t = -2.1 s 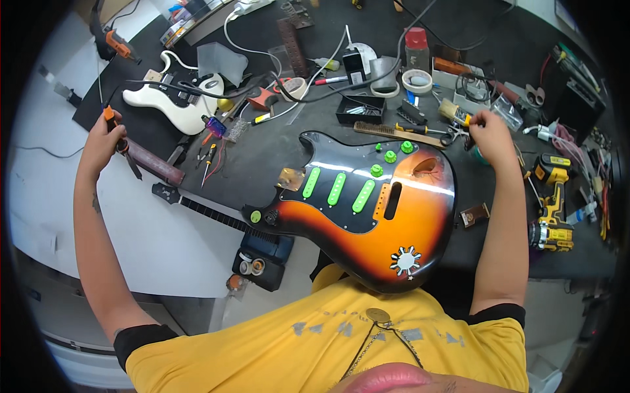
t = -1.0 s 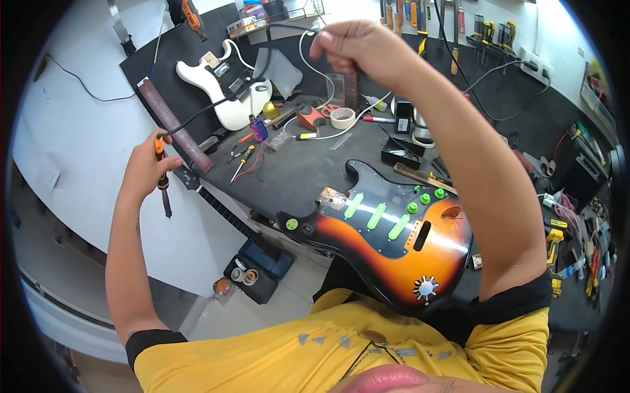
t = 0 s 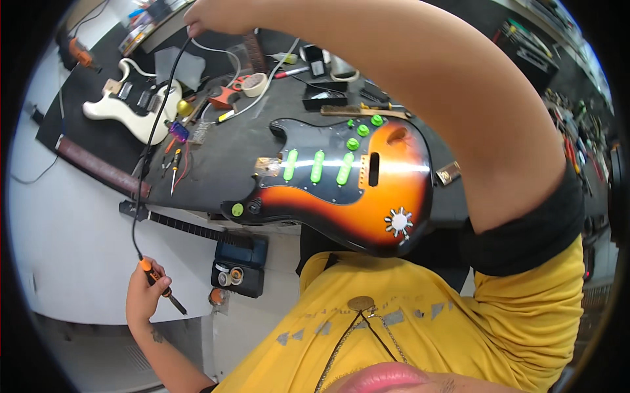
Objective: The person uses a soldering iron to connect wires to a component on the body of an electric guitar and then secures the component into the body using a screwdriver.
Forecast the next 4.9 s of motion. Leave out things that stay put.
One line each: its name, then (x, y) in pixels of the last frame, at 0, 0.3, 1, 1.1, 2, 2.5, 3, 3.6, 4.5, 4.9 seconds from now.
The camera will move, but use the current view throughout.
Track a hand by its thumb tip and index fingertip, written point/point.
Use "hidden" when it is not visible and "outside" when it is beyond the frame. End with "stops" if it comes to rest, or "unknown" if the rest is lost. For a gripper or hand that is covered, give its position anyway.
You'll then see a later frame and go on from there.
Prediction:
soldering iron with orange and black handle: (164, 290) (153, 262) (188, 130) (217, 115) (283, 101) (296, 109) (295, 111) (292, 113) (296, 112) (298, 112)
black output jack plate: hidden hidden hidden hidden hidden hidden (448, 90) (421, 128) (427, 134) (430, 132)
left hand: (169, 270)/(158, 261) (137, 228)/(138, 226) (160, 160)/(170, 147) (184, 145)/(190, 132) (245, 112)/(256, 103) (250, 119)/(268, 109) (247, 121)/(266, 107) (252, 117)/(269, 106) (258, 112)/(271, 111) (259, 111)/(273, 110)
right hand: (208, 28)/(207, 22) (254, 58)/(252, 51) (482, 108)/(482, 105) (479, 130)/(479, 125) (515, 164)/(518, 153) (460, 100)/(459, 94) (453, 89)/(455, 88) (430, 119)/(421, 120) (436, 122)/(426, 124) (441, 118)/(430, 122)

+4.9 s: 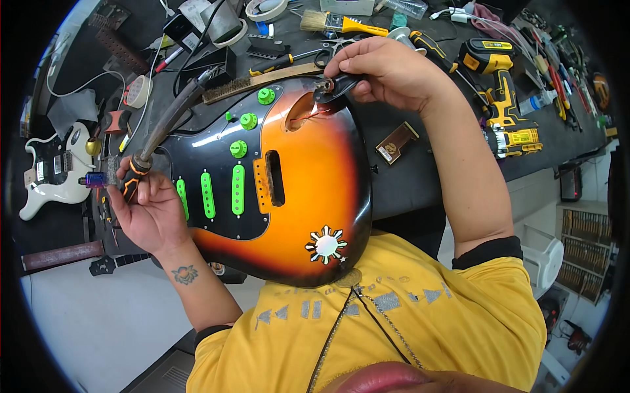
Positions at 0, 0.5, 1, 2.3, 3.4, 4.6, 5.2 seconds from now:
soldering iron with orange and black handle: (148, 153) (149, 152) (150, 152) (198, 147) (210, 139) stops
black output jack plate: (333, 89) (346, 102) (334, 110) (325, 107) hidden (326, 106) (328, 106)
left hand: (108, 189)/(121, 175) (109, 188)/(121, 174) (110, 187)/(122, 173) (133, 162)/(154, 152) (138, 159)/(166, 141) stops
right hand: (344, 64)/(330, 74) (349, 80)/(340, 89) (342, 88)/(336, 86) (327, 81)/(323, 82) unknown

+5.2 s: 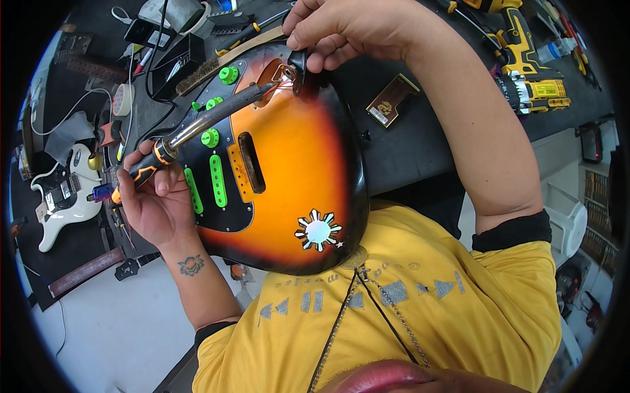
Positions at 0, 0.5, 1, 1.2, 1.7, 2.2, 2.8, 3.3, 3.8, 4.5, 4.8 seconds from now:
soldering iron with orange and black handle: (179, 138) (181, 137) (178, 141) (166, 152) (161, 156) (161, 155) (162, 154) (161, 155) (176, 145) (184, 135) (185, 134)
left hand: (116, 178)/(136, 152) (116, 178)/(135, 152) (116, 180)/(134, 156) (111, 189)/(128, 168) (108, 191)/(123, 175) (108, 191)/(122, 173) (108, 191)/(123, 176) (109, 190)/(124, 176) (114, 184)/(131, 161) (119, 177)/(140, 145) (119, 176)/(141, 145)

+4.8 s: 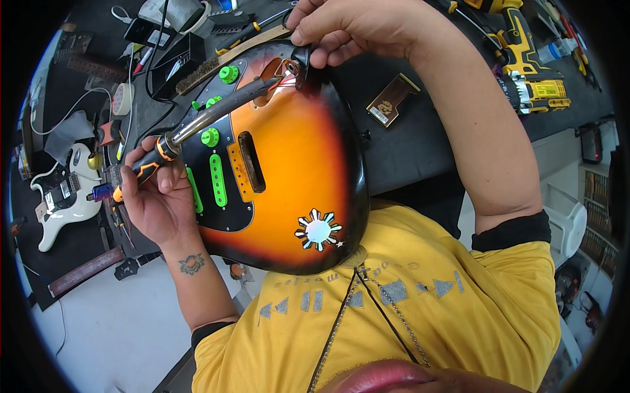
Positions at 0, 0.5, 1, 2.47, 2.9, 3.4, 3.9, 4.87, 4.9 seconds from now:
soldering iron with orange and black handle: (185, 133) (183, 133) (185, 131) (186, 128) (181, 133) (186, 131) (182, 133) (158, 138) (159, 137)
left hand: (119, 174)/(141, 143) (118, 176)/(141, 142) (118, 175)/(143, 140) (120, 170)/(146, 136) (118, 174)/(140, 141) (119, 171)/(146, 137) (118, 173)/(138, 144) (109, 187)/(125, 152) (109, 186)/(125, 152)

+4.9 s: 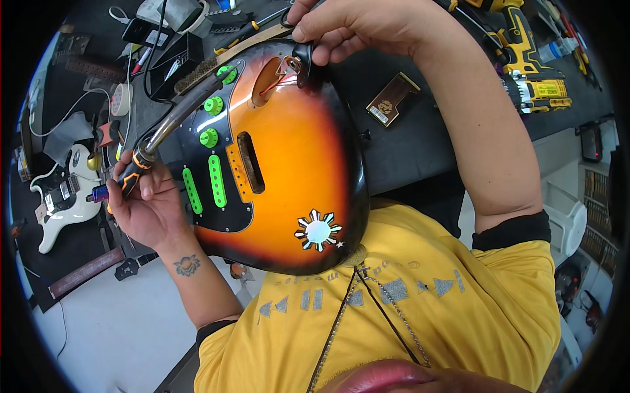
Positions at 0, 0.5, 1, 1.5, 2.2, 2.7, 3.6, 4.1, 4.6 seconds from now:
soldering iron with orange and black handle: (156, 140) (146, 147) (166, 143) (162, 143) (158, 146) (152, 146) (110, 167) (114, 160) (116, 159)
black output jack plate: (301, 64) (299, 65) (297, 62) (298, 59) (296, 62) (302, 77) stops
left hand: (108, 190)/(123, 156) (105, 196)/(117, 172) (111, 187)/(127, 158) (109, 189)/(125, 161) (108, 191)/(121, 166) (107, 199)/(114, 171) (100, 217)/(97, 194) (102, 211)/(100, 188) (100, 208)/(99, 186)
right hand: (296, 34)/(294, 29) (295, 34)/(292, 28) (298, 27)/(295, 35) (295, 25)/(291, 34) (287, 34)/(283, 29) (317, 57)/(313, 47) (287, 68)/(274, 61) (270, 71)/(266, 61) (329, 107)/(308, 96)

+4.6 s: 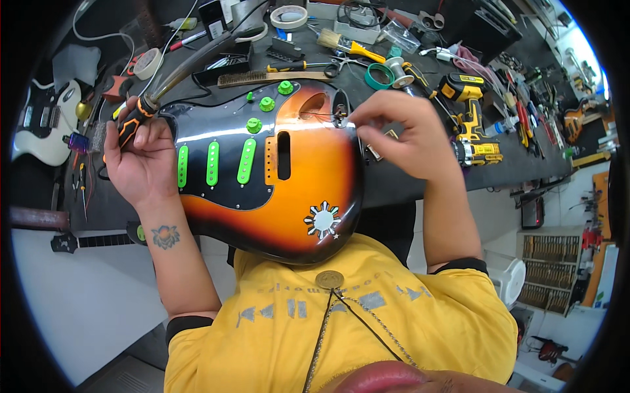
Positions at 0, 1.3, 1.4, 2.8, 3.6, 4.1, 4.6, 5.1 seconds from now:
soldering iron with orange and black handle: (159, 91) (477, 74) (471, 85) (429, 123) (422, 126) (418, 124) (412, 125) (420, 132)
left hand: (109, 126)/(128, 102) outside (293, 41)/(296, 38) (312, 117)/(317, 109) (309, 122)/(316, 115) (307, 121)/(307, 112) (305, 116)/(308, 110) (310, 123)/(311, 109)
right hand: (371, 127)/(363, 116) (509, 62)/(498, 60) (501, 76)/(490, 72) (472, 119)/(464, 115) (465, 121)/(458, 116) (461, 119)/(454, 114) (455, 120)/(448, 116) (463, 126)/(457, 122)

